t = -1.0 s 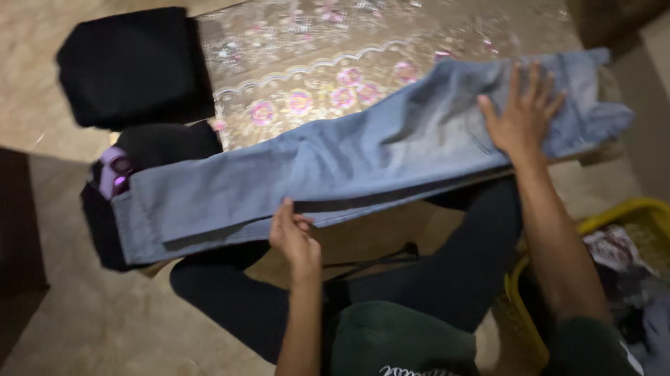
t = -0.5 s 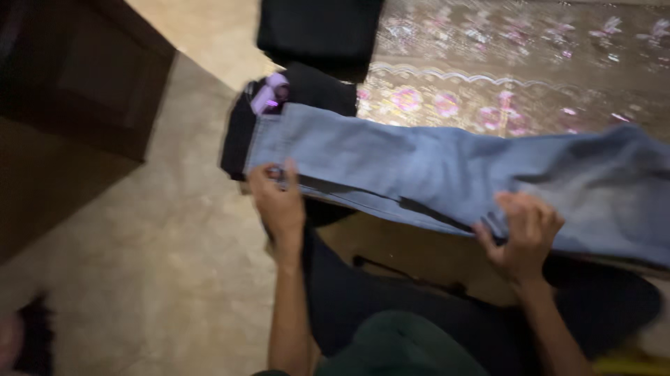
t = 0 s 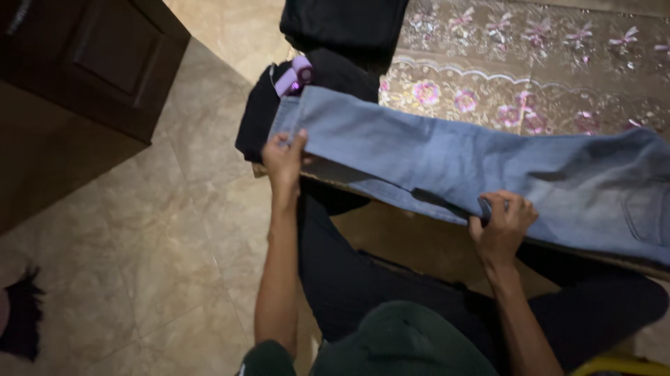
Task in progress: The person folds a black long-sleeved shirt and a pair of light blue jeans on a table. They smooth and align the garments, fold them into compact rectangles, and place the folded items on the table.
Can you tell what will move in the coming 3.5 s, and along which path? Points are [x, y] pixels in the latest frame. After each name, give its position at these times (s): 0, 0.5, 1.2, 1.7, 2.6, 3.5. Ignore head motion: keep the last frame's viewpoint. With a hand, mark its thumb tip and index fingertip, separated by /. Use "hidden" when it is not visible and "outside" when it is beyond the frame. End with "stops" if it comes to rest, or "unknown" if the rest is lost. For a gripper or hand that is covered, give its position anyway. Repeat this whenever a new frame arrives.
light blue jeans: [509, 176] [498, 176] [488, 183] [484, 171] [476, 174] [519, 170]
left hand: [304, 133]/[297, 137] [275, 115]/[276, 122] [276, 118]/[278, 113] [269, 122]/[256, 122] [262, 146]/[260, 140] [366, 176]/[360, 162]
right hand: [474, 213]/[482, 197] [474, 209]/[477, 203] [463, 226]/[463, 215] [454, 206]/[466, 203] [358, 166]/[363, 134] [461, 123]/[478, 89]

